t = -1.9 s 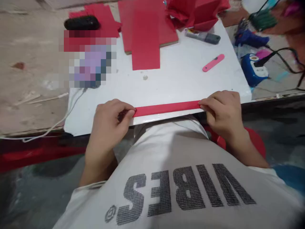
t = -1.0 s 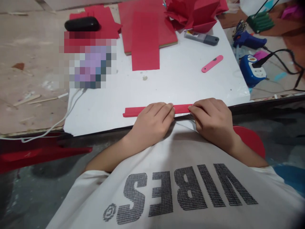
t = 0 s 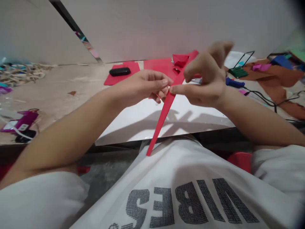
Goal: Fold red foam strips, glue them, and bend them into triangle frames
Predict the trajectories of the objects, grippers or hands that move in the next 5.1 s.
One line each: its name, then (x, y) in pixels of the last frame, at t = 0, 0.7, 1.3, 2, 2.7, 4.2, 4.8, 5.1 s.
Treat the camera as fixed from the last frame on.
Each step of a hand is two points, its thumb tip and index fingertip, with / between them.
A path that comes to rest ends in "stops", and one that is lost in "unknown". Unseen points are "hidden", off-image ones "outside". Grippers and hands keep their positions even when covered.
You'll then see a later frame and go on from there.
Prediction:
folded red foam strip: (170, 97) (159, 102) (160, 110) (154, 110) (151, 112) (152, 108) stops
left hand: (174, 82)/(169, 88) (167, 76)/(156, 84) (169, 89)/(164, 96) (165, 88)/(161, 95) (164, 88)/(161, 95) (167, 86)/(163, 90) (165, 87)/(161, 91) (165, 88)/(161, 92)
right hand: (171, 82)/(173, 84) (163, 78)/(164, 80) (165, 86)/(170, 90) (164, 86)/(167, 88) (165, 86)/(166, 90) (164, 83)/(169, 86) (164, 80)/(170, 85) (165, 80)/(170, 85)

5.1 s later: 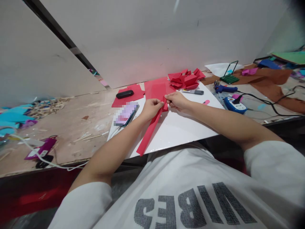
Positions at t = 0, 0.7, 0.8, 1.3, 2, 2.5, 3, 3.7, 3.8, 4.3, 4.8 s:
folded red foam strip: (155, 121) (159, 121) (159, 121) (164, 117) (166, 113) (171, 105) (179, 95) (173, 87) (172, 91) (183, 109) (184, 135)
left hand: (164, 102)/(161, 106) (165, 105)/(160, 110) (165, 106)/(159, 110) (168, 106)/(162, 111) (171, 108)/(163, 110) (176, 114)/(170, 115) (179, 120)/(168, 118) (160, 101)/(156, 104) (159, 102)/(155, 103) (165, 125)/(160, 123) (170, 145)/(170, 145)
right hand: (164, 96)/(168, 100) (163, 98)/(167, 100) (163, 98)/(167, 100) (162, 95)/(169, 100) (162, 85)/(172, 92) (170, 74)/(179, 83) (178, 65)/(187, 76) unknown

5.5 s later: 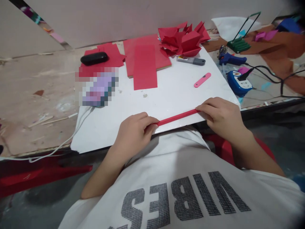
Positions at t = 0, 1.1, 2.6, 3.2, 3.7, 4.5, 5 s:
folded red foam strip: (177, 117) (187, 116) (154, 121) (134, 86) (139, 95) (149, 100) (153, 100)
left hand: (154, 124)/(157, 127) (158, 121)/(161, 122) (127, 120)/(124, 124) (105, 14)/(106, 38) (114, 39)/(125, 58) (125, 44)/(133, 64) (124, 40)/(139, 64)
right hand: (205, 109)/(196, 110) (212, 108)/(210, 113) (183, 117)/(178, 118) (110, 70)/(136, 77) (129, 84)/(135, 87) (131, 76)/(139, 84) (130, 61)/(137, 82)

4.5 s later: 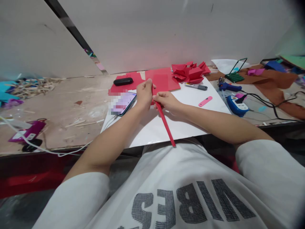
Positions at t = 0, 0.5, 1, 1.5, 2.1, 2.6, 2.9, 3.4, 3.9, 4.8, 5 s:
folded red foam strip: (161, 113) (165, 113) (168, 111) (159, 104) (149, 96) (142, 93) (138, 92) (137, 90) (137, 91) (139, 77) (137, 77)
left hand: (150, 75)/(153, 87) (151, 73)/(157, 87) (147, 70)/(154, 87) (144, 70)/(149, 85) (128, 65)/(140, 81) (115, 64)/(126, 75) (118, 70)/(120, 76) (111, 65)/(119, 73) (110, 64)/(120, 73) (138, 67)/(148, 81) (136, 65)/(144, 81)
right hand: (150, 95)/(156, 101) (152, 85)/(155, 99) (153, 91)/(157, 99) (150, 93)/(156, 103) (148, 97)/(155, 107) (145, 100)/(154, 111) (146, 102)/(155, 112) (152, 98)/(146, 108) (148, 104)/(150, 112) (153, 100)/(154, 106) (151, 102)/(154, 108)

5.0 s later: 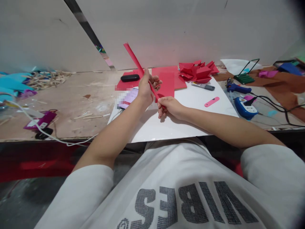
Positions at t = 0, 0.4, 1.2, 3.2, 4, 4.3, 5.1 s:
folded red foam strip: (144, 74) (140, 81) (149, 78) (159, 98) (156, 101) (156, 103) (156, 106)
blue hot glue gun: (236, 87) (236, 87) (236, 87) hidden (192, 74) (192, 77) (189, 82)
left hand: (144, 62)/(152, 78) (127, 58)/(138, 74) (118, 58)/(122, 66) (166, 84)/(168, 88) (164, 86)/(166, 87) (165, 89)/(166, 88) (167, 93)/(167, 93)
right hand: (157, 99)/(159, 106) (156, 102)/(159, 109) (175, 88)/(179, 91) unknown

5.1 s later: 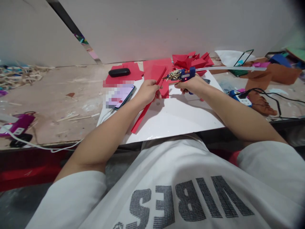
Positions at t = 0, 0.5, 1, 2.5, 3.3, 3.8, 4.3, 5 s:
folded red foam strip: (150, 103) (150, 104) (150, 104) (152, 106) (161, 109) (158, 107) stops
blue hot glue gun: (183, 75) (186, 73) (186, 73) (194, 62) (205, 54) (204, 56) (201, 59) (197, 62)
left hand: (161, 88)/(161, 88) (160, 89)/(161, 89) (160, 91)/(162, 90) (164, 89)/(165, 83) (171, 110)/(175, 113) (168, 106)/(174, 103) (168, 103)/(168, 102) (166, 102)/(166, 103)
right hand: (173, 88)/(178, 84) (176, 85)/(180, 83) (180, 84)/(182, 84) (178, 73)/(184, 73) (191, 67)/(195, 68) (190, 68)/(194, 68) (187, 71)/(189, 71) (185, 74)/(187, 74)

